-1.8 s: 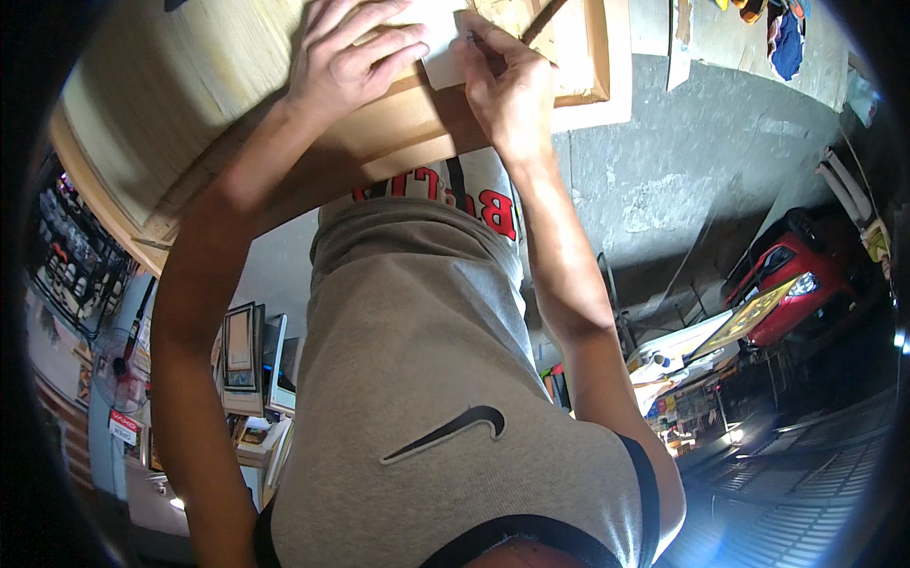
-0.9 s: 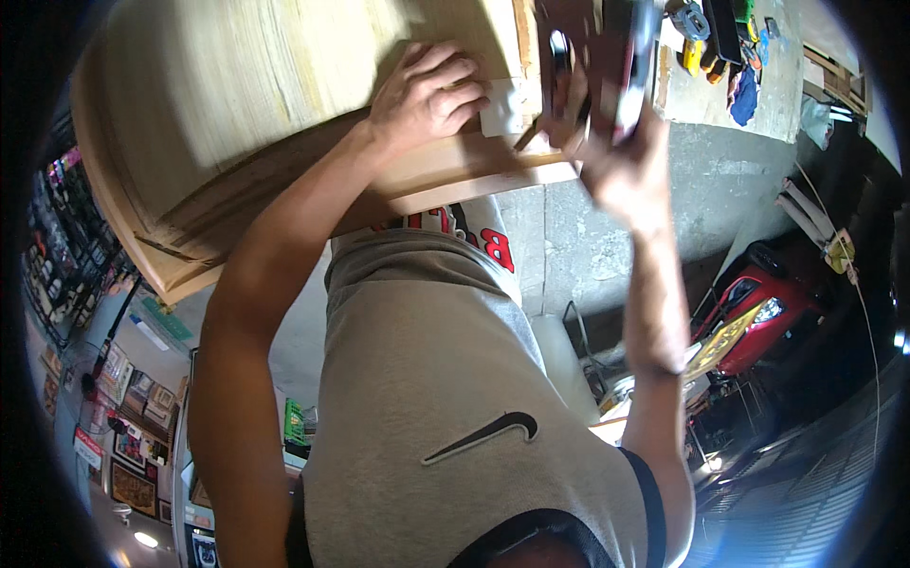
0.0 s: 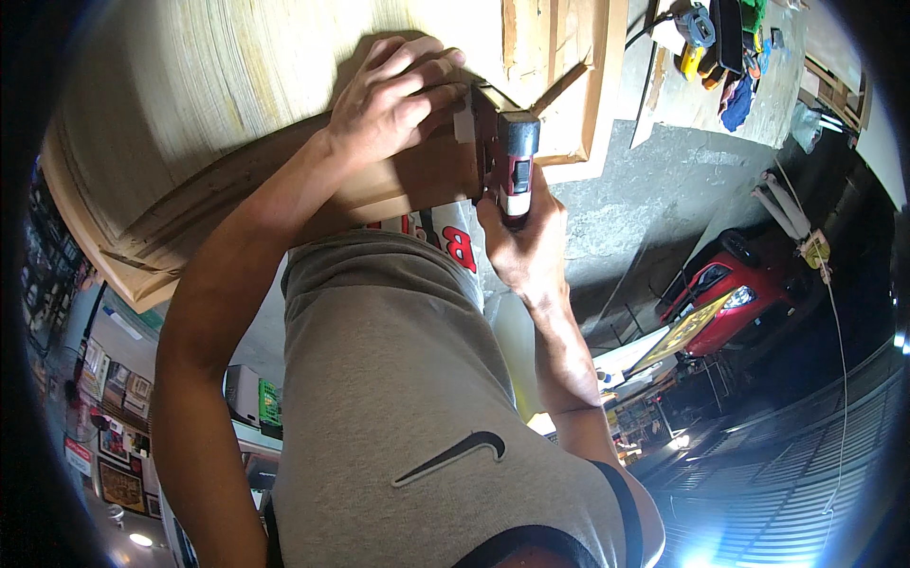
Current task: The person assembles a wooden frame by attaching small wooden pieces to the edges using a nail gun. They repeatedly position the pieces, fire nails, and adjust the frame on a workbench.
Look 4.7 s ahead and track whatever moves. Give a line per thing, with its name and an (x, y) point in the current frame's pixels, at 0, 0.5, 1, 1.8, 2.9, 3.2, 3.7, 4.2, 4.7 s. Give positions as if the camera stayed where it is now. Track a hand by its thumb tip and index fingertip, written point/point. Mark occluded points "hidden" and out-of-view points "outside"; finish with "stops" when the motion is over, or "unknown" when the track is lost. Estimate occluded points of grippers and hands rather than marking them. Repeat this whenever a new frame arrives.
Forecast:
red and black nail gun: (508, 153) (504, 154) (515, 253) (501, 272) (503, 260) (487, 256) (484, 250) (483, 245) (482, 254)
small white card: (464, 119) (463, 121) (460, 104) (432, 62) (455, 109) (407, 124) (381, 117) stops
left hand: (430, 107)/(459, 89) (428, 109)/(455, 90) (434, 92)/(444, 78) (427, 30)/(410, 20) (441, 133)/(444, 101) (397, 147)/(399, 116) (382, 147)/(373, 110) (377, 152)/(374, 110) (369, 148)/(369, 110)
right hand: (491, 199)/(497, 175) (491, 199)/(505, 178) (491, 307)/(512, 255) (483, 312)/(501, 274) (479, 302)/(492, 273) (469, 300)/(475, 273) (461, 296)/(474, 263) (460, 292)/(474, 258) (462, 302)/(477, 262)

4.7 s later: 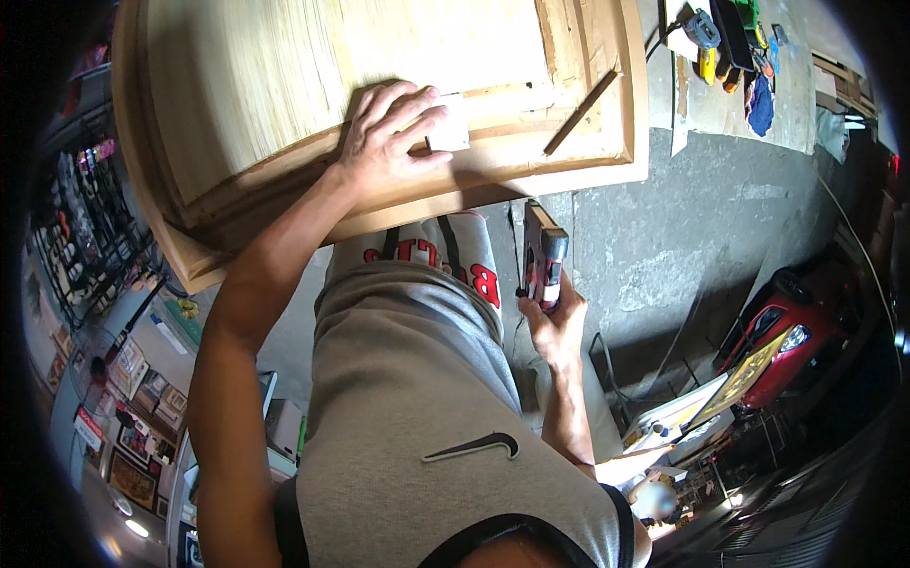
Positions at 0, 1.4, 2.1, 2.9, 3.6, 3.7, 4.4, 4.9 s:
red and black nail gun: (543, 256) (481, 154) (480, 152) (499, 285) (514, 296) (510, 291) (467, 279) (431, 229)
small white card: (448, 122) (449, 143) (449, 144) (458, 125) (430, 132) (407, 141) (382, 135) (379, 140)
left hand: (440, 151)/(441, 113) (454, 167)/(445, 121) (447, 167)/(444, 122) (450, 144)/(454, 102) (417, 157)/(415, 152) (393, 161)/(389, 161) (374, 155)/(380, 136) (366, 146)/(370, 129)
right hand: (524, 303)/(538, 265) (476, 212)/(479, 163) (469, 202)/(475, 171) (472, 334)/(493, 294) (502, 345)/(517, 300) (496, 341)/(511, 297) (454, 331)/(469, 281) (424, 293)/(435, 230)

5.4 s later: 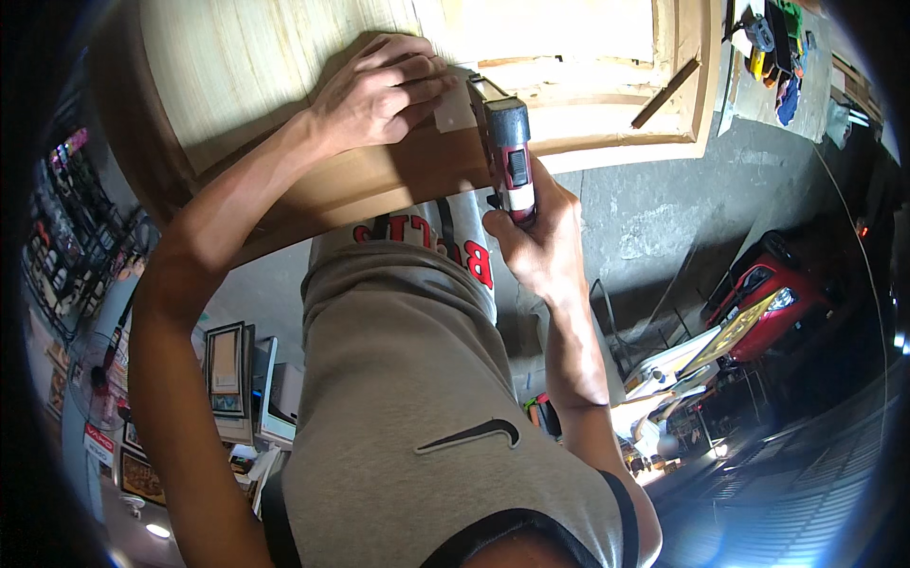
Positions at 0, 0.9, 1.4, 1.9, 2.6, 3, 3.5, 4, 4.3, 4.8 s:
red and black nail gun: (505, 148) (500, 142) (495, 135) (496, 131) (517, 232) (517, 264) (529, 274) (504, 255) (466, 243) (423, 201)
small white card: (455, 105) (455, 112) (454, 113) (454, 113) (467, 101) (466, 86) (430, 111) (365, 106) (370, 109) (380, 112)
left hand: (419, 102)/(448, 82) (407, 112)/(450, 94) (416, 114)/(449, 93) (426, 115)/(449, 97) (429, 96)/(468, 74) (453, 101)/(464, 60) (407, 137)/(422, 120) (366, 140)/(367, 123) (362, 144)/(373, 112) (361, 141)/(373, 122)
right hand: (498, 219)/(504, 156) (490, 212)/(495, 158) (487, 201)/(489, 161) (488, 195)/(488, 163) (484, 291)/(495, 259) (492, 313)/(506, 276) (511, 318)/(516, 293) (483, 307)/(494, 273) (448, 303)/(460, 258) (411, 275)/(419, 211)

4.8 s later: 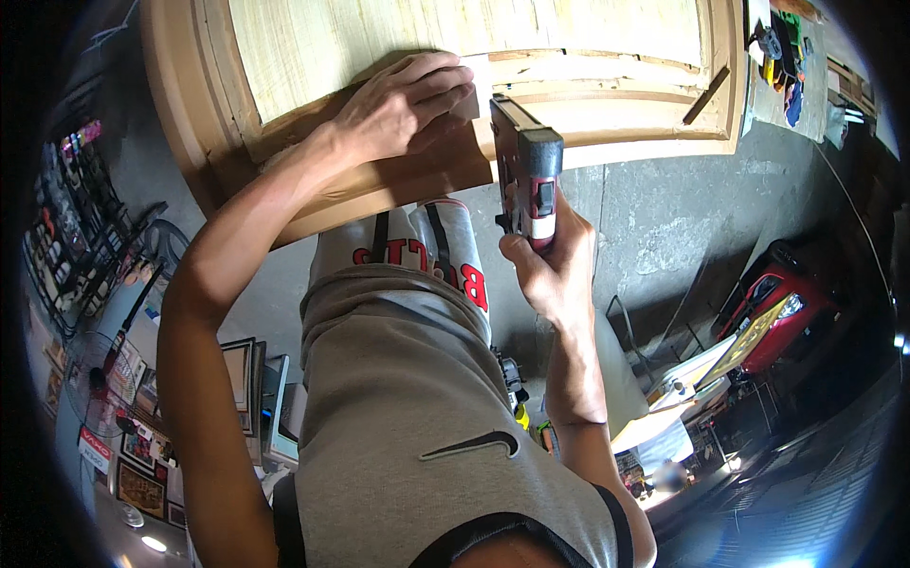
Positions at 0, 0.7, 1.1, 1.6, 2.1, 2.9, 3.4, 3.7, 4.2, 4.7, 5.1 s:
red and black nail gun: (526, 170) (503, 123) (504, 124) (502, 126) (536, 231) (555, 255) (493, 230) (435, 180) (405, 143) stops
small white card: (472, 88) (464, 108) (464, 108) (466, 107) (472, 90) (410, 113) (380, 103) (382, 108) (378, 129) (381, 129) (381, 136)
left hand: (447, 115)/(466, 95) (437, 107)/(453, 96) (438, 105)/(450, 98) (445, 104)/(450, 98) (444, 89)/(472, 64) (408, 138)/(408, 131) (368, 131)/(375, 114) (382, 142)/(379, 108) (356, 135)/(367, 113) (361, 137)/(371, 122) (367, 144)/(367, 129)
right hand: (511, 245)/(518, 182) (499, 188)/(506, 138) (501, 188)/(501, 155) (499, 185)/(507, 164) (520, 290)/(531, 248) (546, 307)/(551, 285) (482, 303)/(479, 254) (424, 258)/(428, 186) (400, 221)/(401, 170) (390, 214)/(404, 161) (395, 212)/(413, 172)

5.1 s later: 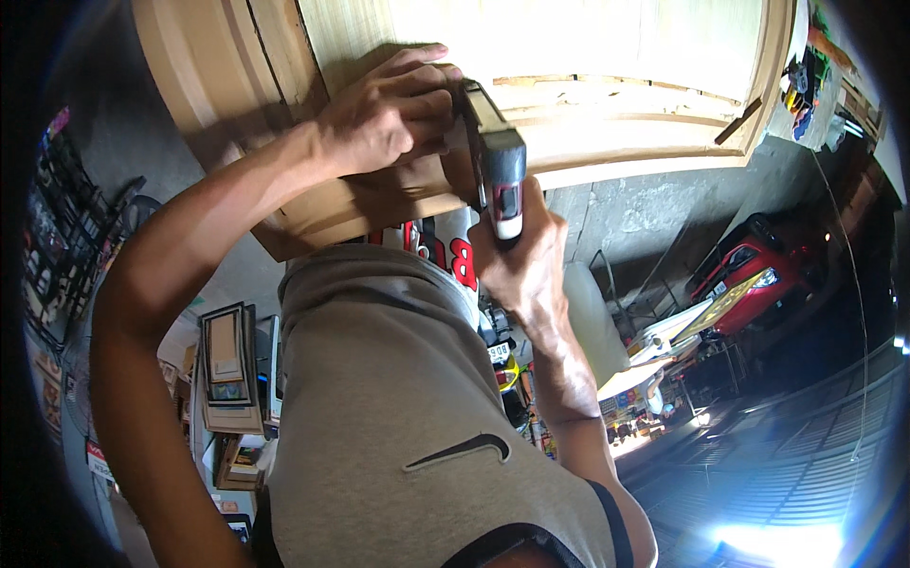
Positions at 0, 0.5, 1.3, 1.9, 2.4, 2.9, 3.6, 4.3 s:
red and black nail gun: (495, 159) (519, 262) (534, 284) (487, 266) (443, 224) (402, 184) (412, 184) (512, 295)
small white card: (455, 133) (465, 103) (413, 140) (386, 116) (386, 127) (377, 145) (382, 146) (379, 121)
left hand: (436, 139)/(441, 125) (433, 133)/(440, 102) (396, 178)/(393, 178) (361, 148)/(378, 135) (372, 123)/(366, 97) (357, 122)/(366, 102) (359, 127)/(374, 107) (353, 107)/(364, 91)
right hand: (482, 223)/(499, 183) (496, 315)/(511, 260) (516, 318)/(514, 270) (467, 322)/(473, 260) (430, 297)/(444, 210) (405, 263)/(418, 190) (405, 254)/(423, 198) (485, 335)/(505, 283)

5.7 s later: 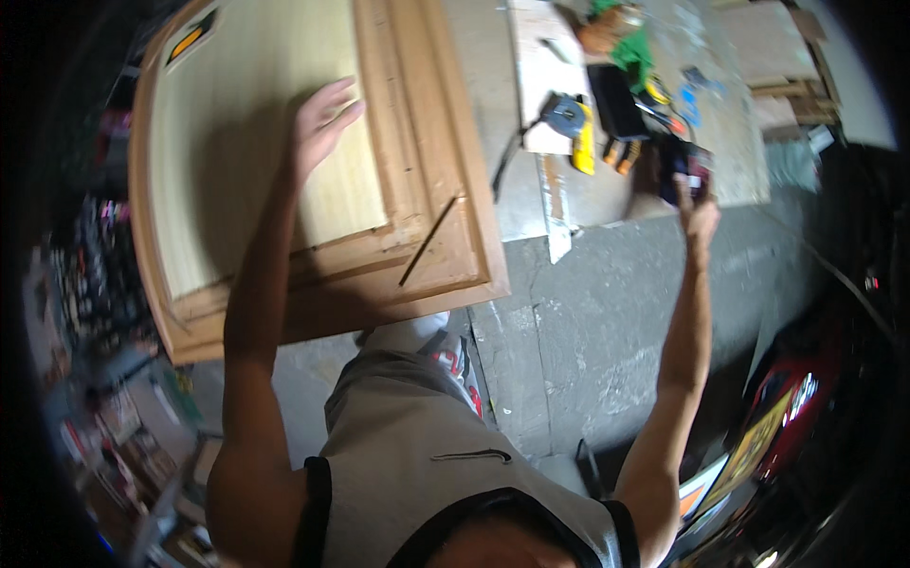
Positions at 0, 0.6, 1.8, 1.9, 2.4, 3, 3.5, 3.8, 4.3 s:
red and black nail gun: (685, 168) (705, 169) stops
large wooden frame with plywood backing: (291, 156) (309, 183) (275, 207) (275, 206) (283, 205) (300, 206) (309, 196) (293, 180) (299, 166)
left hand: (354, 110)/(346, 83) (168, 297)/(159, 289) (169, 272)/(166, 267) (168, 272)/(166, 267) (157, 273)/(156, 263) (143, 265)/(143, 252) (141, 258)/(141, 247) (157, 263)/(156, 256) (179, 278)/(175, 270)
right hand: (678, 178)/(699, 174) (571, 171)/(582, 156) (470, 165)/(482, 151) (468, 167)/(481, 151) (481, 152)/(498, 129) (447, 178)/(452, 168) (416, 197)/(423, 194) (427, 178)/(445, 167) (425, 195)/(441, 183)

